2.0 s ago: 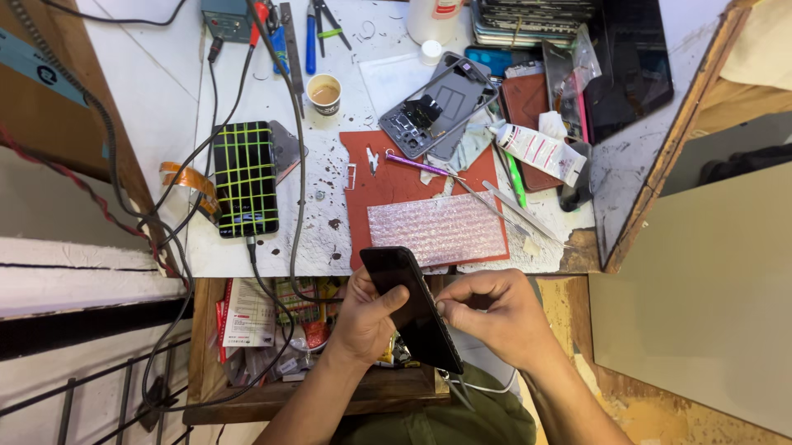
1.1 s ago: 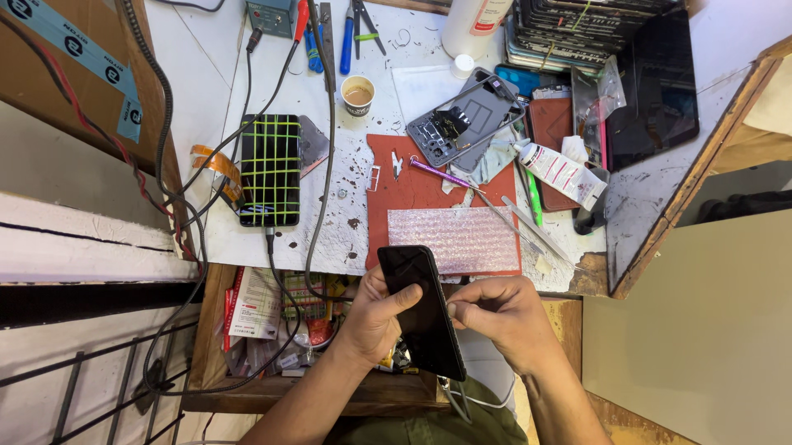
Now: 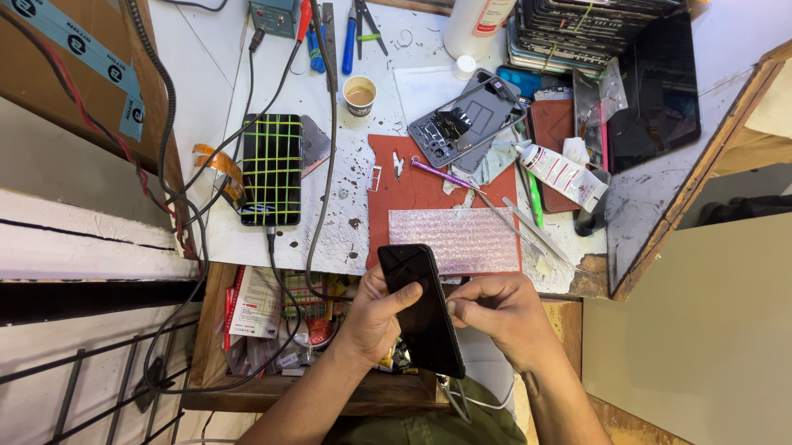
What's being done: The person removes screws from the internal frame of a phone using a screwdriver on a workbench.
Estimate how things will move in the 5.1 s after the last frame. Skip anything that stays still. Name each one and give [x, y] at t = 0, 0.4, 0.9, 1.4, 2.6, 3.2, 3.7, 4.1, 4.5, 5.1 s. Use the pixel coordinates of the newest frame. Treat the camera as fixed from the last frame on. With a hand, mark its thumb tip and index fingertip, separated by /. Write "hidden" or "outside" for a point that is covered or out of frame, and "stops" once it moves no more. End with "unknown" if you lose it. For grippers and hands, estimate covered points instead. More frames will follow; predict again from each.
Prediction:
black smartphone with exposed internals: [421, 310] [421, 310] [421, 309] [425, 312] [455, 254] [451, 254] [404, 251] [403, 256] [400, 255] [409, 267]
left hand: [419, 289]/[418, 273] [418, 288]/[417, 273] [418, 288]/[416, 272] [424, 292]/[423, 275] [380, 228]/[449, 232] [386, 228]/[449, 223] [363, 232]/[443, 237] [358, 231]/[447, 241] [352, 229]/[430, 228] [355, 239]/[455, 245]
right hand: [458, 307]/[451, 305] [457, 307]/[451, 305] [459, 307]/[452, 305] [462, 311]/[455, 309] [468, 304]/[459, 288] [460, 300]/[453, 287] [417, 329]/[454, 276] [399, 341]/[417, 285] [612, 275]/outside [429, 333]/[436, 294]

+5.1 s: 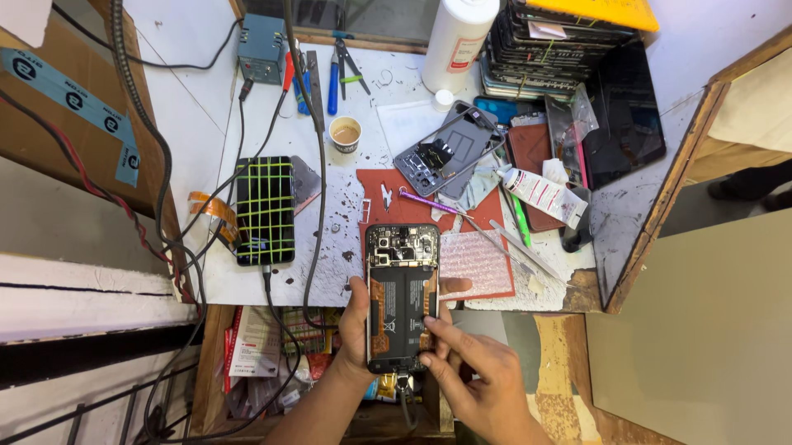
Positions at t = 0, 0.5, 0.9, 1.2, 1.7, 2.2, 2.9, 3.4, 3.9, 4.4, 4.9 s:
black smartphone with exposed internals: [402, 298] [401, 299] [399, 299] [399, 298] [397, 295] [391, 297] [381, 286] [391, 280] [401, 275] [400, 265] [413, 265]
hollow phone midframe: [449, 150] [449, 150] [449, 150] [449, 150] [449, 150] [449, 150] [451, 151] [501, 145] [524, 251] [506, 254] [508, 256]
left hand: [348, 274]/[445, 273] [347, 281]/[434, 271] [346, 282]/[437, 269] [347, 281]/[436, 268] [347, 275]/[442, 273] [342, 274]/[438, 271] [329, 263]/[410, 241] [345, 263]/[401, 235] [358, 263]/[395, 232] [364, 264]/[392, 232] [371, 255]/[362, 220]
right hand: [426, 361]/[430, 322] [427, 361]/[429, 320] [425, 361]/[429, 319] [425, 361]/[429, 319] [421, 382]/[506, 350] [451, 327]/[464, 286] [475, 174]/[472, 167] [505, 194]/[506, 187] [570, 258]/[547, 263] [553, 257]/[526, 262] [554, 256]/[519, 255]

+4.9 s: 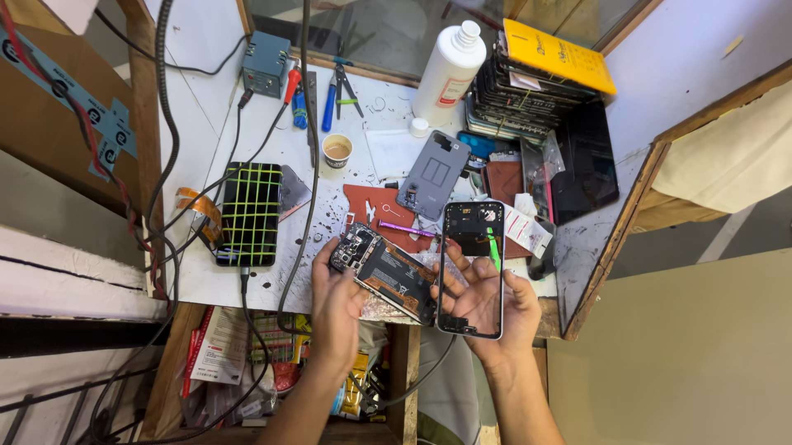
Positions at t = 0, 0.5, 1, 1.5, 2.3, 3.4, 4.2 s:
black smartphone with exposed internals: [385, 273] [399, 280] [396, 274] [394, 279] [387, 277] [381, 272] [380, 271]
hollow phone midframe: [471, 269] [484, 267] [498, 263] [464, 269] [388, 275] [378, 269] [375, 269]
left hand: [344, 262]/[339, 228] [361, 277]/[350, 252] [443, 337]/[437, 305] [378, 286]/[376, 270] [391, 274]/[358, 238] [357, 245]/[352, 241] [352, 243]/[348, 242]
right hand: [512, 272]/[481, 270] [525, 271]/[494, 269] [539, 276]/[506, 269] [501, 279]/[473, 274] [391, 313]/[414, 270] [385, 309]/[383, 262] [386, 306]/[378, 270]

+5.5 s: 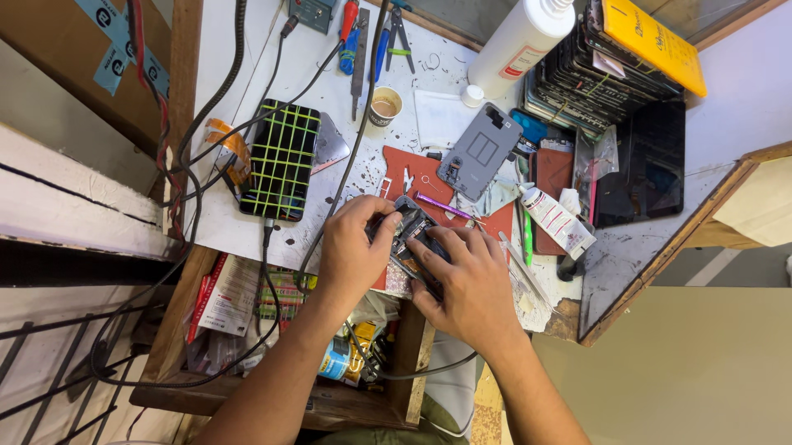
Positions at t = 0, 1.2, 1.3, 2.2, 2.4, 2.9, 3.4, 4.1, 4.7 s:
left hand: [396, 214]/[389, 211] [392, 213]/[386, 210] [392, 213]/[385, 211] [391, 214]/[382, 212] [391, 213]/[384, 211] [395, 211]/[388, 209] [380, 211]/[383, 205] [381, 223]/[383, 213] [382, 219]/[400, 232]
right hand: [417, 286]/[412, 241] [413, 284]/[407, 241] [411, 283]/[408, 240] [402, 283]/[406, 244] [400, 283]/[406, 242] [406, 293]/[446, 213] [412, 292]/[454, 230] [414, 301]/[455, 241] [402, 314]/[462, 240]

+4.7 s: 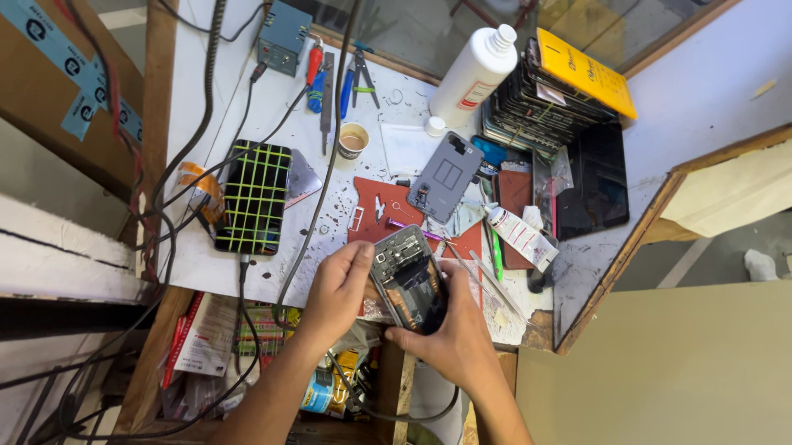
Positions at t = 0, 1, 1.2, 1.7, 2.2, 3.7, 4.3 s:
black smartphone with exposed internals: [410, 282] [418, 332] [417, 327] [415, 321] [372, 256] [405, 319] [411, 355]
hollow phone midframe: [410, 281] [418, 331] [417, 326] [415, 320] [372, 255] [405, 319] [411, 355]
dark charging cable: [402, 418] [402, 418] [402, 418] [402, 418] [412, 383] hidden hidden
left hand: [370, 247]/[386, 259] [394, 266]/[388, 290] [390, 263]/[399, 278] [400, 273]/[400, 295] [332, 237]/[351, 237] [382, 258]/[387, 248] [410, 289]/[417, 293]
right hand: [392, 335]/[443, 263] [438, 267]/[423, 275] [439, 264]/[423, 272] [447, 256]/[428, 265] [406, 328]/[415, 312] [402, 363]/[411, 314] [455, 296]/[432, 305]

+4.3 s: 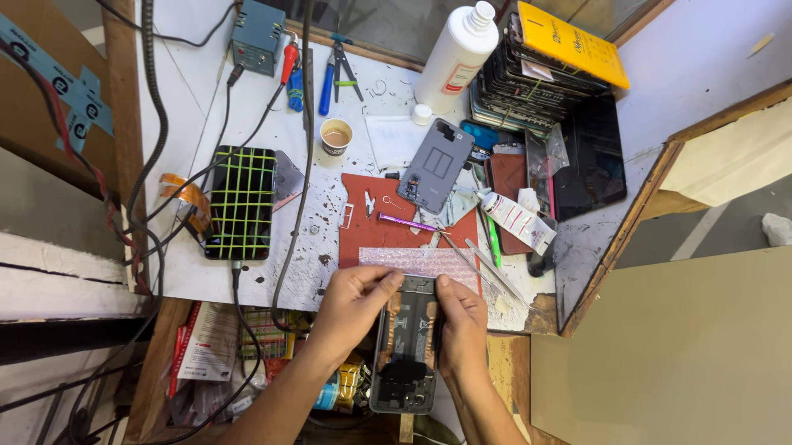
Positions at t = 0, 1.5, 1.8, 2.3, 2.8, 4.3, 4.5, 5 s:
black smartphone with exposed internals: [406, 344] [415, 261] [411, 256] [406, 250] [419, 252] [399, 284] stops
hollow phone midframe: [406, 344] [415, 261] [411, 256] [406, 250] [419, 252] [399, 284] stops
purple screwdriver: [408, 222] [408, 222] [408, 222] [408, 222] [408, 222] [425, 249] [417, 248] [409, 251]
left hand: [398, 278]/[407, 281] [379, 260]/[387, 279] [370, 257]/[378, 281] [366, 254]/[383, 277] [400, 285]/[387, 262] [381, 290]/[379, 249] stops
right hand: [445, 280]/[423, 292] [436, 287]/[416, 288] [430, 297]/[410, 290] [411, 319]/[407, 282] [399, 320]/[406, 287] [412, 257]/[443, 238] [409, 257]/[437, 239] [405, 263]/[431, 247]

